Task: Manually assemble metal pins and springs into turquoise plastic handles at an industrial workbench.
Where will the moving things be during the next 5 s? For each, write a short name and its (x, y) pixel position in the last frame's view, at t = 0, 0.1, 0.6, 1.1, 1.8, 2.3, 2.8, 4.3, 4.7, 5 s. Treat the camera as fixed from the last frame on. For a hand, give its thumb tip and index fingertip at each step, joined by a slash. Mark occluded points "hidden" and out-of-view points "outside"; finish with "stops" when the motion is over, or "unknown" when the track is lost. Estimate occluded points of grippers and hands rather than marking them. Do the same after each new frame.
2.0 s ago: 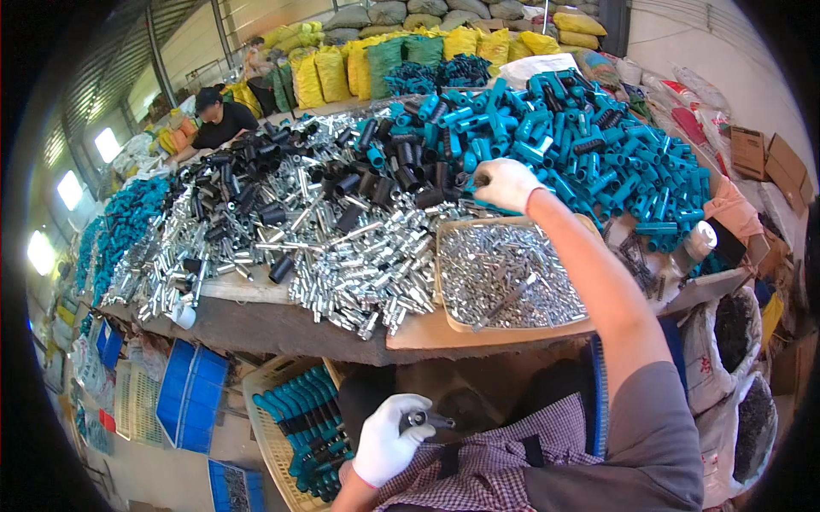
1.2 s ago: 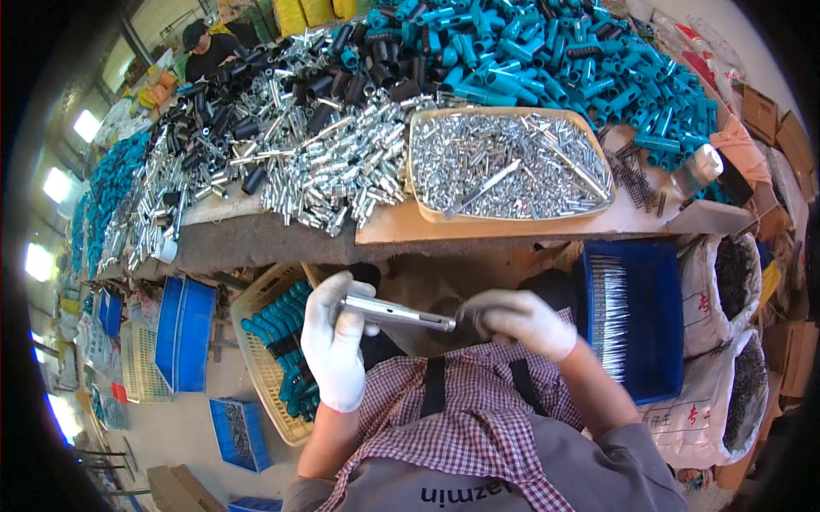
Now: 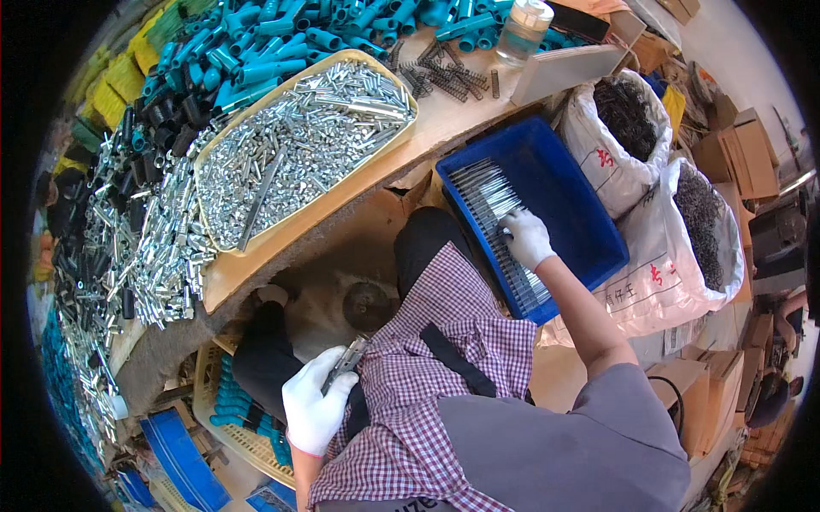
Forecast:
slotted metal tube body: (345, 364) (346, 360) (327, 351) (268, 378) (289, 397) (317, 397) (327, 395) (321, 357) (330, 349) (321, 350)
long metal needle pin: hidden hidden (469, 225) (312, 374) (334, 318) (334, 361) hidden hidden hidden hidden
left hand: (351, 377)/(339, 352) (350, 376)/(337, 349) (339, 369)/(320, 340) (281, 395)/(256, 366) (305, 410)/(282, 386) (332, 411)/(312, 380) (338, 408)/(322, 379) (331, 375)/(315, 354) (340, 366)/(323, 344) (335, 368)/(316, 345)
right hand: (509, 232)/(502, 225) (508, 235)/(499, 227) (467, 222)/(467, 213) (318, 381)/(304, 367) (343, 314)/(345, 302) (333, 381)/(329, 359) (329, 357)/(325, 363) (378, 55)/(381, 47) (355, 53)/(377, 48) (381, 48)/(391, 44)

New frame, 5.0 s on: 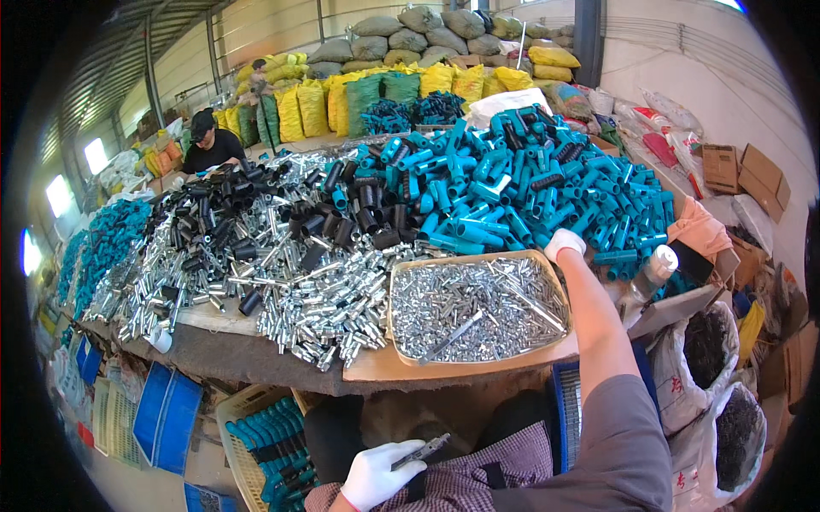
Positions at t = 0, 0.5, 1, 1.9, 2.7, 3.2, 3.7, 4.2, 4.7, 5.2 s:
slotted metal tube body: (422, 452) (416, 451) (395, 484) (408, 484) hidden hidden hidden hidden hidden hidden
turquoise plastic handle: hidden (491, 427) (433, 471) (441, 471) (436, 475) (448, 451) (427, 455) (414, 467) (413, 468) (407, 478)
left hand: (425, 468)/(419, 447) (417, 470)/(412, 443) (420, 496)/(412, 460) (435, 495)/(430, 461) (446, 492)/(444, 456) (440, 477)/(435, 443) (421, 477)/(413, 445) (412, 483)/(409, 453) (411, 487)/(407, 457) (419, 487)/(415, 461)
right hand: (551, 247)/(558, 245) (508, 430)/(502, 408) (450, 479)/(445, 460) (451, 475)/(438, 448) (442, 476)/(432, 448) (493, 316)/(497, 312) (485, 348)/(483, 344) (447, 462)/(445, 453) (447, 461)/(444, 456) (432, 476)/(433, 467)

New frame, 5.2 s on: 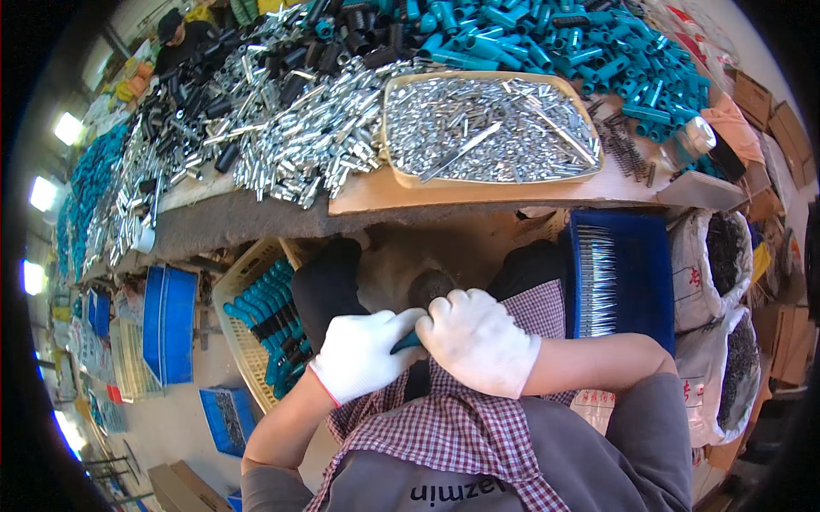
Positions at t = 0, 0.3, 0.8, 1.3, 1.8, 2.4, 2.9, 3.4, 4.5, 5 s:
turquoise plastic handle: (409, 340) (419, 348) (437, 342) (421, 360) (447, 343) (452, 339) (450, 338) (448, 335) (432, 260) (422, 261)
metal tapping rod: (560, 132) (560, 132) (560, 132) (560, 132) (560, 132) (560, 132) (560, 132) (560, 132) (542, 132) (460, 233)
left hand: (422, 352)/(417, 318) (427, 362)/(424, 327) (430, 369)/(428, 328) (432, 369)/(428, 338) (436, 374)/(434, 331) (442, 369)/(438, 326) (440, 369)/(435, 325) (435, 367)/(431, 322) (433, 304)/(414, 275) (427, 302)/(410, 261)
right hand: (438, 338)/(439, 325) (442, 338)/(439, 328) (470, 323)/(468, 315) (451, 352)/(450, 339) (474, 309)/(467, 304) (463, 329)/(450, 326) (457, 332)/(445, 328) (457, 335)/(444, 303) (558, 172)/(564, 150) (462, 277)/(447, 240)

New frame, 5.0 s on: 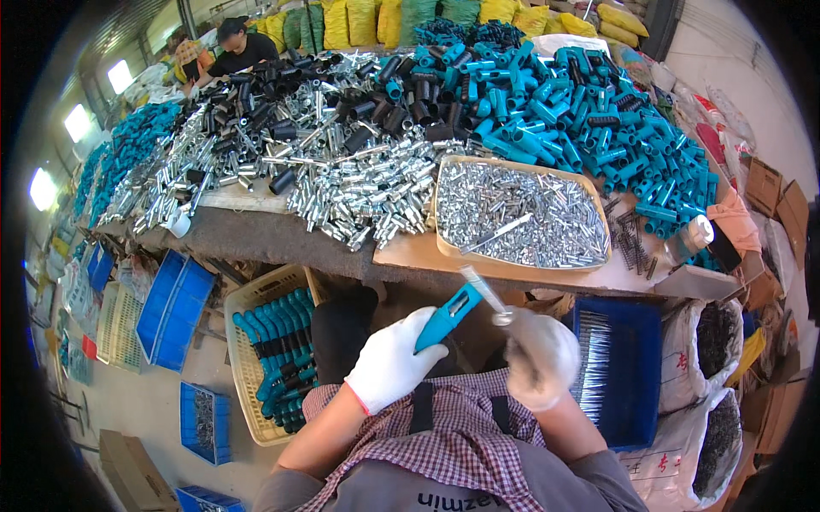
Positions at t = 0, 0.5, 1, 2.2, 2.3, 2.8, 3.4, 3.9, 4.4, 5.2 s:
slotted metal tube body: hidden hidden hidden hidden hidden hidden hidden (398, 369) (354, 364) (294, 354)
turquoise plastic handle: (448, 316) (458, 321) (445, 341) (437, 363) (428, 357) (452, 349) (432, 327) (422, 305) (395, 307) (280, 301)
metal tapping rod: (489, 297) (585, 224) hidden hidden hidden hidden hidden hidden hidden hidden
left hand: (447, 351)/(438, 314) (443, 357)/(442, 311) (430, 369)/(432, 330) (424, 378)/(439, 318) (421, 376)/(430, 313) (437, 374)/(440, 336) (425, 357)/(418, 325) (414, 333)/(413, 303) (387, 341)/(389, 311) (267, 313)/(289, 302)
right hand: (483, 333)/(480, 300) (590, 244)/(593, 226) (518, 235)/(529, 231) (445, 350)/(443, 334) (442, 365)/(438, 338) (512, 271)/(514, 268) (532, 228)/(537, 228) (448, 315)/(451, 308) (386, 321)/(393, 303) (275, 186)/(278, 174)

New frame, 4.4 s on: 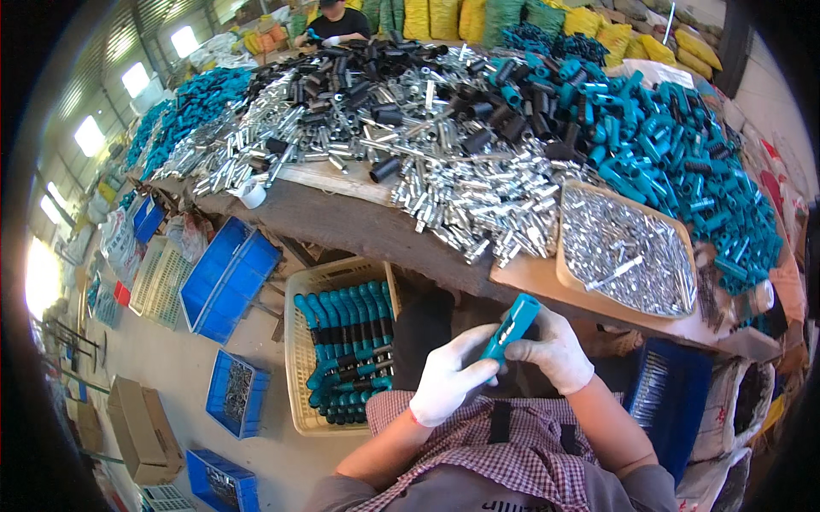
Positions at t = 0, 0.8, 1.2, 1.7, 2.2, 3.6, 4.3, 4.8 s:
slotted metal tube body: (457, 384) (387, 363) (436, 398) (503, 433) (533, 429) hidden hidden hidden
turquoise plastic handle: (510, 330) (376, 302) (466, 337) (545, 378) (570, 383) (574, 377) (537, 340) (544, 356)
black plastic sleeve: (384, 168) (377, 163) (503, 272) (579, 326) (611, 344) (579, 373) (541, 335) (545, 351)
left hand: (496, 363)/(497, 331) (362, 315)/(385, 305) (446, 355)/(465, 332) (535, 394)/(536, 372) (567, 392)/(562, 376) (584, 400)/(580, 358) (559, 369)/(539, 320) (572, 383)/(535, 331)
right hand: (503, 345)/(509, 326) (378, 173)/(381, 160) (520, 276)/(502, 241) (602, 332)/(599, 291) (622, 347)/(625, 316) (714, 269)/(712, 260) (617, 327)/(610, 318) (693, 236)/(689, 233)

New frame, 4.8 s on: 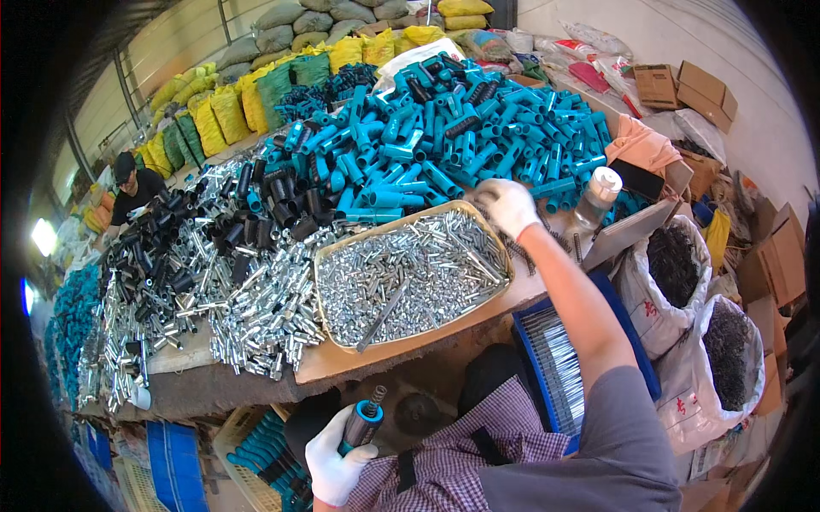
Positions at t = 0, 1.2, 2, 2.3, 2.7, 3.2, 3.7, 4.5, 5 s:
turquoise plastic handle: (357, 431) (374, 444) (381, 449) (380, 450) (379, 450) (380, 450) (377, 451) (387, 445) (384, 437)
black plastic sleeve: (363, 424) (380, 437) (385, 442) (384, 443) (384, 442) (384, 442) (382, 443) (394, 439) (391, 430)
dark coil spring: (377, 397) (395, 409) (403, 414) (402, 415) (402, 414) (403, 415) (397, 415) (413, 411) (411, 403)
left hand: (385, 445)/(350, 409) (406, 459)/(366, 421) (410, 469)/(370, 424) (409, 470)/(370, 424) (407, 470)/(369, 425) (410, 469)/(372, 425) (405, 470)/(365, 427) (419, 463)/(376, 422) (407, 457)/(376, 418)
right hand: (479, 202)/(476, 201) (532, 195)/(524, 199) (557, 208)/(550, 205) (555, 208)/(547, 207) (556, 207)/(547, 205) (560, 212)/(549, 203) (599, 196)/(592, 191) (632, 198)/(629, 193) (648, 136)/(650, 126)

